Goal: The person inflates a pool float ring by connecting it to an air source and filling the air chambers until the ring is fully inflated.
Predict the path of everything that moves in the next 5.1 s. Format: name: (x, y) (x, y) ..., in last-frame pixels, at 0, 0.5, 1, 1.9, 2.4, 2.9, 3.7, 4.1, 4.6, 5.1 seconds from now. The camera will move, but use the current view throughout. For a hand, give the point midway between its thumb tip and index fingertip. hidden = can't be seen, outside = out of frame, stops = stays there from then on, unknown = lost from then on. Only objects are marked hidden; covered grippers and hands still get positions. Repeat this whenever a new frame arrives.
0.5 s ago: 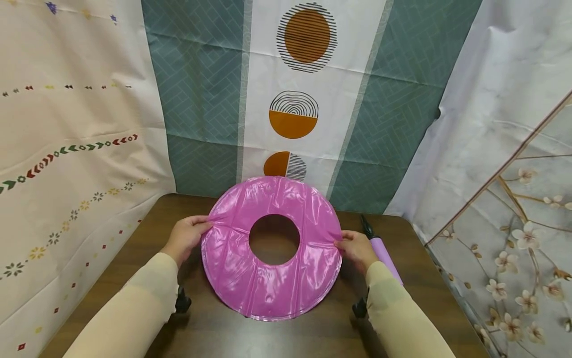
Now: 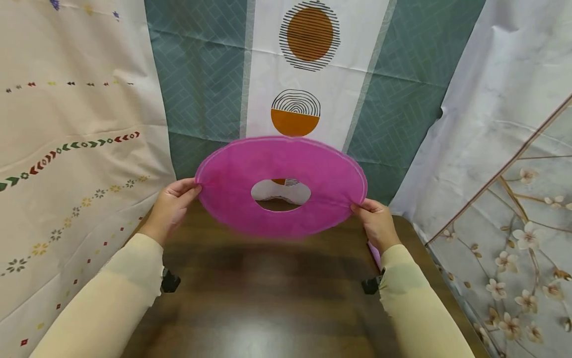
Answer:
pink inflatable swim ring: (282, 187) (272, 267) (268, 275) (268, 274) (268, 267) (268, 265) (261, 268) stops
left hand: (199, 186) (201, 240) (203, 251) (242, 244) (226, 256) (235, 296) (246, 320) (255, 325) (296, 267) (313, 262)
right hand: (347, 204) (336, 244) (330, 257) (280, 297) (295, 300) (313, 260) (297, 243) (296, 236) (362, 237) (381, 259)

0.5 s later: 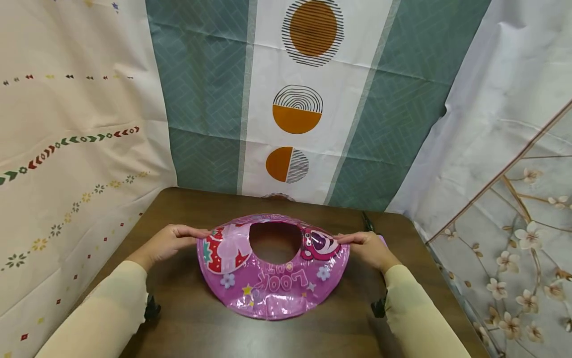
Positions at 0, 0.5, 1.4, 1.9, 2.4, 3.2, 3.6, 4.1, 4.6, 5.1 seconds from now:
pink inflatable swim ring: (273, 265) (269, 272) (269, 272) (269, 264) (268, 263) (261, 265) (260, 267) stops
left hand: (202, 237) (204, 248) (242, 242) (227, 253) (235, 293) (247, 317) (255, 322) (297, 265) (313, 260) (318, 257)
right hand: (337, 242) (331, 255) (281, 294) (296, 298) (314, 258) (298, 240) (297, 234) (363, 235) (381, 257) (384, 258)

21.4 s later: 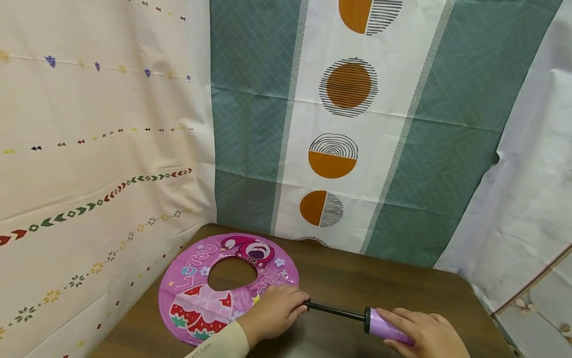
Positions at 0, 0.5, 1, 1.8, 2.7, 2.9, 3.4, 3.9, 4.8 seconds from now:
pink inflatable swim ring: (229, 286) (239, 293) (235, 290) (241, 294) (235, 292) (238, 293) (240, 293) (233, 289) (238, 293)
purple hand air pump: (374, 321) (341, 319) (361, 321) (341, 321) (355, 329) (344, 325) (351, 324) (376, 329) (356, 324)
left hand: (308, 308) (323, 318) (315, 312) (325, 320) (315, 318) (321, 321) (323, 320) (316, 314) (320, 314)
right hand: (377, 330) (341, 327) (367, 330) (342, 329) (361, 337) (344, 333) (354, 332) (379, 337) (360, 331)

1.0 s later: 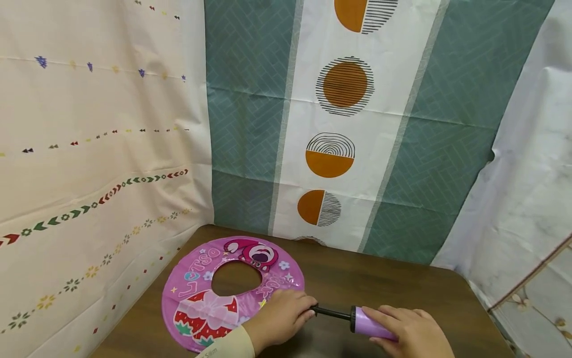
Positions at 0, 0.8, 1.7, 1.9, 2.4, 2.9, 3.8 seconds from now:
purple hand air pump: (360, 320) (341, 320) (354, 328) (343, 325) (350, 323) (375, 327) (355, 322)
left hand: (314, 312) (324, 319) (314, 318) (321, 320) (323, 319) (315, 314) (319, 314)
right hand: (366, 329) (342, 329) (360, 336) (344, 332) (353, 331) (378, 336) (359, 329)

